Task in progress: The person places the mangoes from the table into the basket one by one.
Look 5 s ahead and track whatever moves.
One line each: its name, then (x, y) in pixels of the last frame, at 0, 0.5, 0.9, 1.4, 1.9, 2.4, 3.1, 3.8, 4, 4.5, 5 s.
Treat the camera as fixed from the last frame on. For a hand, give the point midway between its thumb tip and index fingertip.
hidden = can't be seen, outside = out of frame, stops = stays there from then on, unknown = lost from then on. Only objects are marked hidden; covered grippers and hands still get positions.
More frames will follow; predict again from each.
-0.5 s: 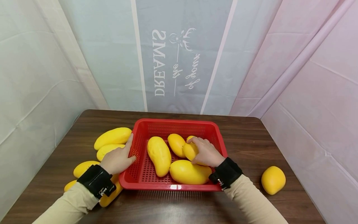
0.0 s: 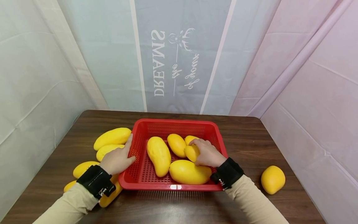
right hand: (194, 157) (195, 157) (194, 156) (194, 155) (200, 147) (212, 142) (231, 143) (254, 154) (258, 157) (262, 162) (267, 167)

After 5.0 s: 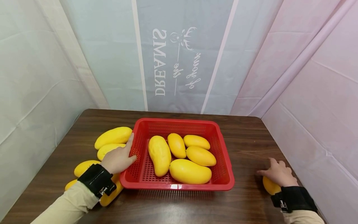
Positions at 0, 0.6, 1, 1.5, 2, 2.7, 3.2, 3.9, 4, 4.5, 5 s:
yellow mango: (272, 182) (272, 180) (271, 178) (272, 178) (269, 175) (265, 160) (259, 155) (254, 149) (253, 148) (246, 144) (236, 138)
right hand: (268, 168) (270, 172) (268, 171) (271, 172) (270, 171) (268, 157) (262, 152) (258, 146) (257, 145) (250, 140) (238, 134)

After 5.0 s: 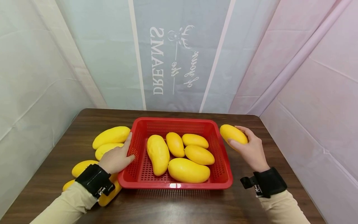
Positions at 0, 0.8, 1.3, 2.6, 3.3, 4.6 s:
yellow mango: (234, 136) (223, 130) (216, 126) (196, 131) (196, 136) (198, 140)
right hand: (237, 133) (224, 128) (217, 123) (197, 130) (197, 136) (198, 135)

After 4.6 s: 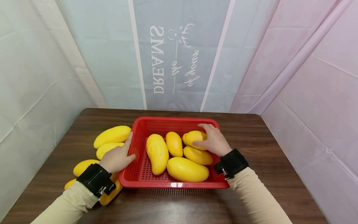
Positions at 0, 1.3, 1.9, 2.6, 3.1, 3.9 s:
yellow mango: (111, 190) (111, 190) (111, 190) (111, 190) (111, 190) (111, 183)
left hand: (135, 145) (135, 145) (135, 145) (134, 144) (118, 144) (121, 175)
right hand: (199, 135) (221, 137) stops

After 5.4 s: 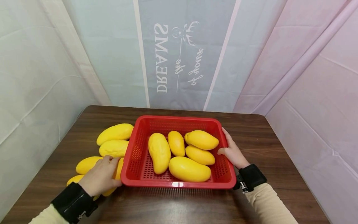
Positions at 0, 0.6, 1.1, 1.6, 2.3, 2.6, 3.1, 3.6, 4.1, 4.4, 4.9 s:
yellow mango: (113, 177) (111, 169) (110, 159) (115, 157) (125, 154) (129, 153) (136, 155) (142, 160) (145, 162) stops
left hand: (124, 174) (118, 164) (115, 154) (120, 150) (131, 147) (134, 146) (141, 146) (147, 154) (148, 160) (147, 161) (145, 159)

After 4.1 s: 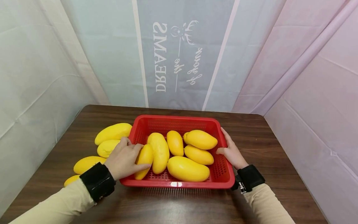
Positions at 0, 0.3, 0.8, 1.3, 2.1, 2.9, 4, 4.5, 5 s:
yellow mango: (73, 182) (73, 182) (73, 182) (73, 182) (73, 182) (84, 191) (91, 190) (91, 191) (87, 180)
left hand: (147, 159) (146, 161) (143, 159) (129, 150) (105, 171) (101, 189) (95, 195) (96, 192) (94, 175)

